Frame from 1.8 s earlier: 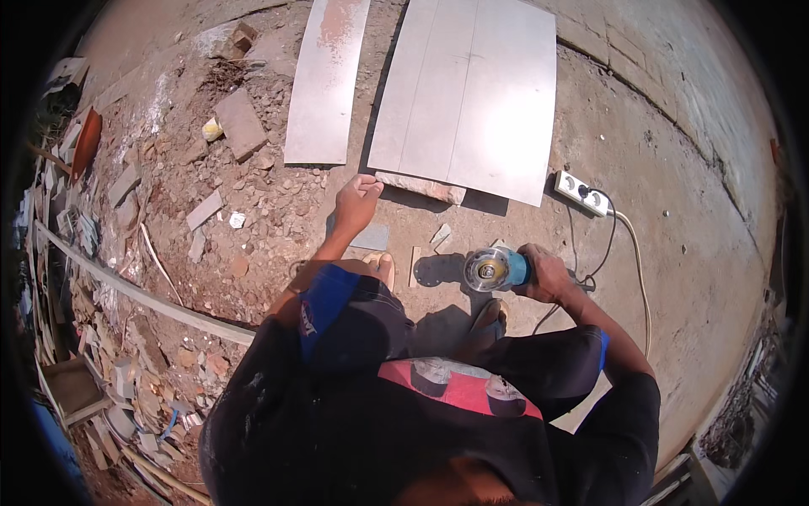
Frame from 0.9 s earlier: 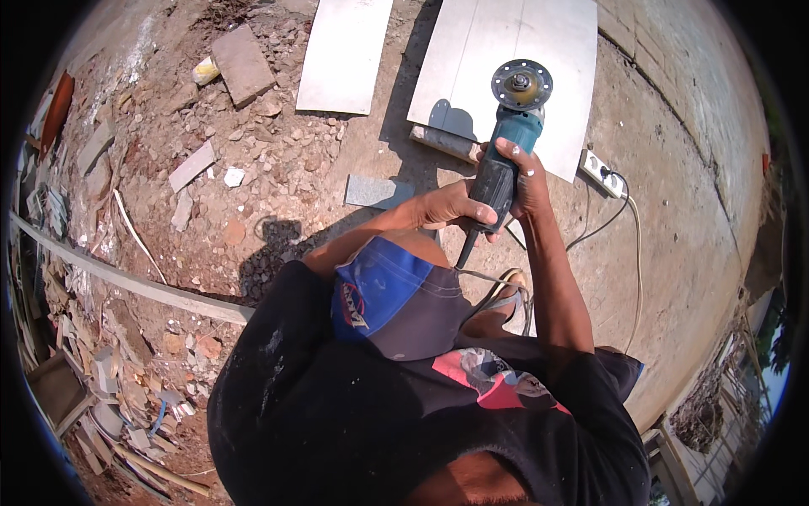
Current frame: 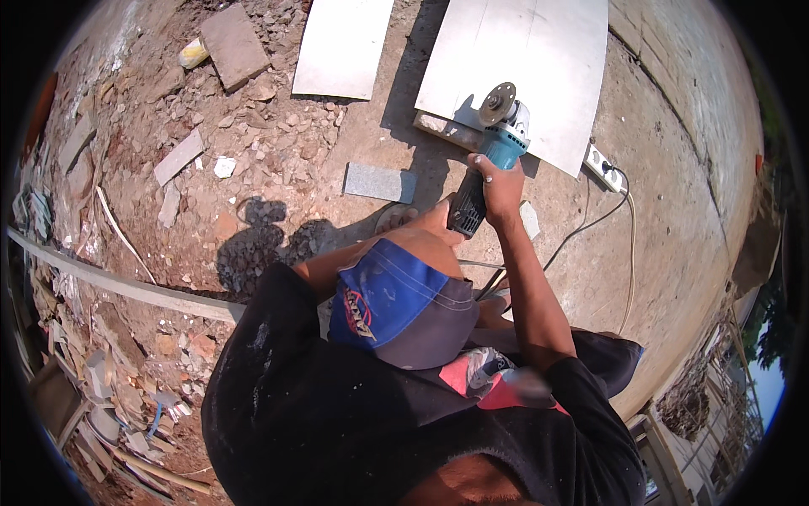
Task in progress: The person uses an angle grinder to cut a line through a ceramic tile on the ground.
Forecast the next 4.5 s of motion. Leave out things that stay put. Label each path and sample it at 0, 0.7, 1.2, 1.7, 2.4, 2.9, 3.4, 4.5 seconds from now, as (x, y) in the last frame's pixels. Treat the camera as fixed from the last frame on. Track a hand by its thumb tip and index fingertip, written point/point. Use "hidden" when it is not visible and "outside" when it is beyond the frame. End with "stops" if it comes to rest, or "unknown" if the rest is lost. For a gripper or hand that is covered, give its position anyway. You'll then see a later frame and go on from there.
teal and black angle grinder: (497, 152) (482, 159) (480, 161) (480, 162) (481, 160) (481, 156) (483, 150) (489, 133)
left hand: (463, 239)/(461, 210) (471, 250)/(458, 220) (472, 251)/(459, 221) (465, 251)/(456, 226) (466, 251)/(460, 226) (469, 246)/(463, 221) (472, 238)/(465, 216) (483, 220)/(476, 200)
right hand: (474, 156)/(484, 153) (459, 168)/(472, 164) (455, 171)/(470, 167) (454, 172)/(468, 168) (455, 171)/(470, 166) (456, 165)/(470, 160) (458, 159)/(471, 157) (466, 142)/(478, 141)

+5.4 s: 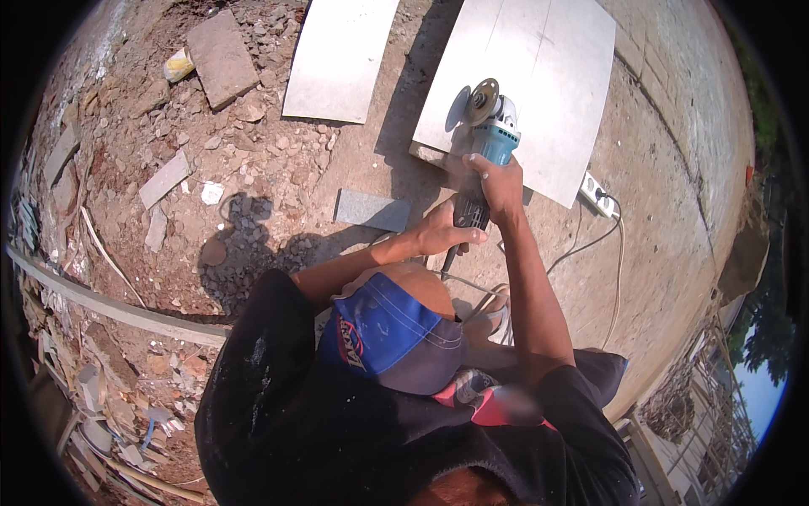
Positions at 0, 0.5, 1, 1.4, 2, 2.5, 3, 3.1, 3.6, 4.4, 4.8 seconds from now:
teal and black angle grinder: (494, 149) (498, 139) (500, 131) (502, 125) (502, 115) (505, 111) (507, 104) (508, 103) (510, 100) (513, 90) (515, 85)
left hand: (486, 238)/(480, 215) (488, 228)/(482, 208) (492, 218)/(483, 202) (494, 210)/(484, 202) (495, 199)/(489, 184) (498, 192)/(490, 188) (500, 185)/(493, 183) (502, 183)/(493, 182) (505, 178)/(497, 172) (507, 163)/(501, 161) (511, 157)/(496, 152)
right hand: (470, 157)/(479, 155) (473, 149)/(482, 145) (476, 140)/(485, 138) (479, 133)/(486, 133) (482, 123)/(489, 124) (483, 118)/(491, 119) (485, 114)/(492, 115) (486, 112)/(492, 114) (488, 109)/(494, 110) (492, 97)/(498, 100) (493, 93)/(499, 97)

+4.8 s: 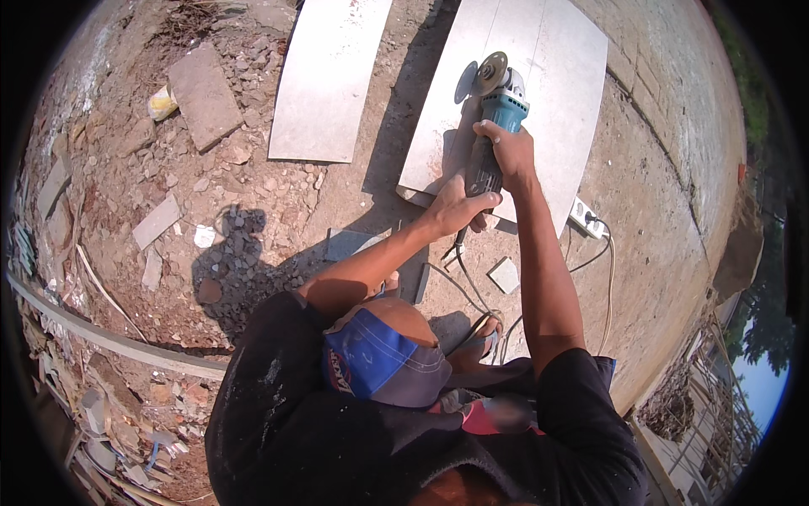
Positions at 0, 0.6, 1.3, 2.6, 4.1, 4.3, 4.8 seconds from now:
teal and black angle grinder: (503, 118) (504, 109) (508, 99) (512, 78) (517, 64) (519, 62) (522, 54)
left hand: (498, 196)/(484, 188) (498, 185)/(486, 182) (501, 171)/(488, 169) (509, 145)/(498, 154) (400, 103)/(396, 95) (405, 106)/(400, 97) (403, 106)/(401, 99)
right hand: (481, 127)/(486, 129) (482, 118)/(488, 122) (487, 106)/(491, 112) (494, 86)/(497, 94) (498, 66)/(504, 76) (500, 64)/(506, 74) (503, 55)/(508, 65)

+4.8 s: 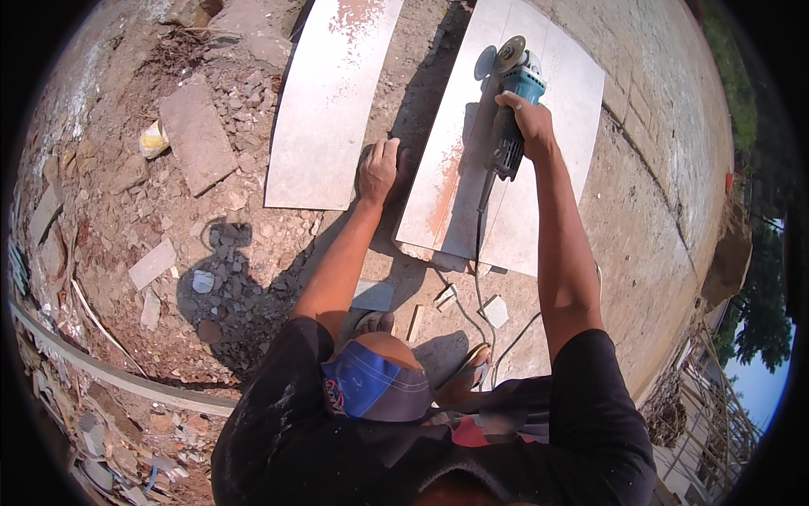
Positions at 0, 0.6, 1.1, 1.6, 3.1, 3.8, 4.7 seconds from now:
teal and black angle grinder: (520, 97) (522, 88) (523, 81) (525, 74) (528, 58) (531, 50) (533, 40)
right hand: (501, 100)/(505, 108) (502, 90)/(506, 98) (506, 82)/(509, 90) (506, 75)/(511, 85) (511, 57)/(515, 67) (513, 48)/(519, 58) (515, 38)/(521, 49)

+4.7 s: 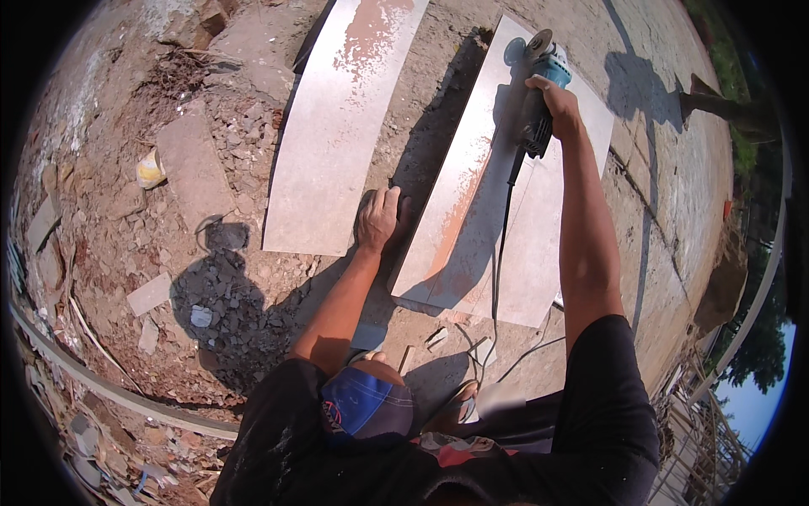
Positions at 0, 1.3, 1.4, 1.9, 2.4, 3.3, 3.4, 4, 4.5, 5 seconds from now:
teal and black angle grinder: (546, 85) (541, 101) (539, 108) (532, 135) (524, 155) (504, 202) (502, 209) (488, 239) (482, 254) (481, 255)
left hand: (400, 197)/(394, 190) (406, 195)/(396, 187) (407, 192)/(395, 184) (401, 188)/(396, 180) (407, 189)/(396, 178) (397, 282)/(399, 278) (417, 307)/(414, 299) (467, 322)/(451, 302) (466, 328)/(444, 311) (462, 326)/(440, 309)
right hand: (528, 82)/(533, 92) (524, 98)/(526, 106) (521, 107)/(524, 116) (510, 135)/(514, 143) (502, 158)/(506, 166) (481, 208)/(486, 211) (479, 217)/(484, 217) (463, 246)/(470, 242) (457, 265)/(464, 260) (457, 265)/(462, 262)

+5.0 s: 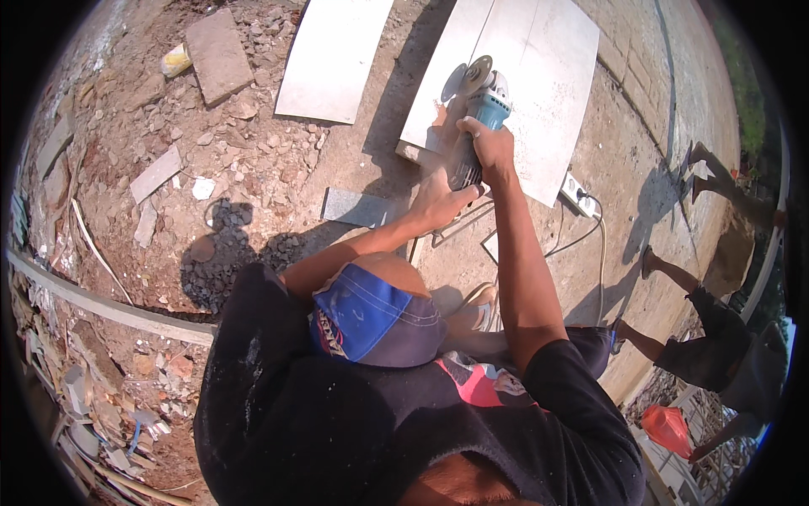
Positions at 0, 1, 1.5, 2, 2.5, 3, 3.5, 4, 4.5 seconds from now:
teal and black angle grinder: (485, 119) (487, 117) (481, 132) (478, 145) (474, 158) (471, 169) (468, 176) (464, 184) (462, 188)
left hand: (474, 190)/(450, 182) (481, 187)/(452, 182) (473, 211)/(447, 198) (468, 221)/(448, 215) (465, 240)/(444, 225) (462, 256)/(433, 240) (454, 258)/(432, 241) (444, 263)/(439, 250) (444, 268)/(435, 256)
right hand: (463, 125)/(468, 130) (465, 123)/(469, 126) (459, 140)/(464, 142) (454, 153)/(460, 154) (450, 167)/(458, 165) (446, 176)/(453, 179) (442, 184)/(450, 183) (439, 191)/(448, 187) (436, 197)/(449, 190)

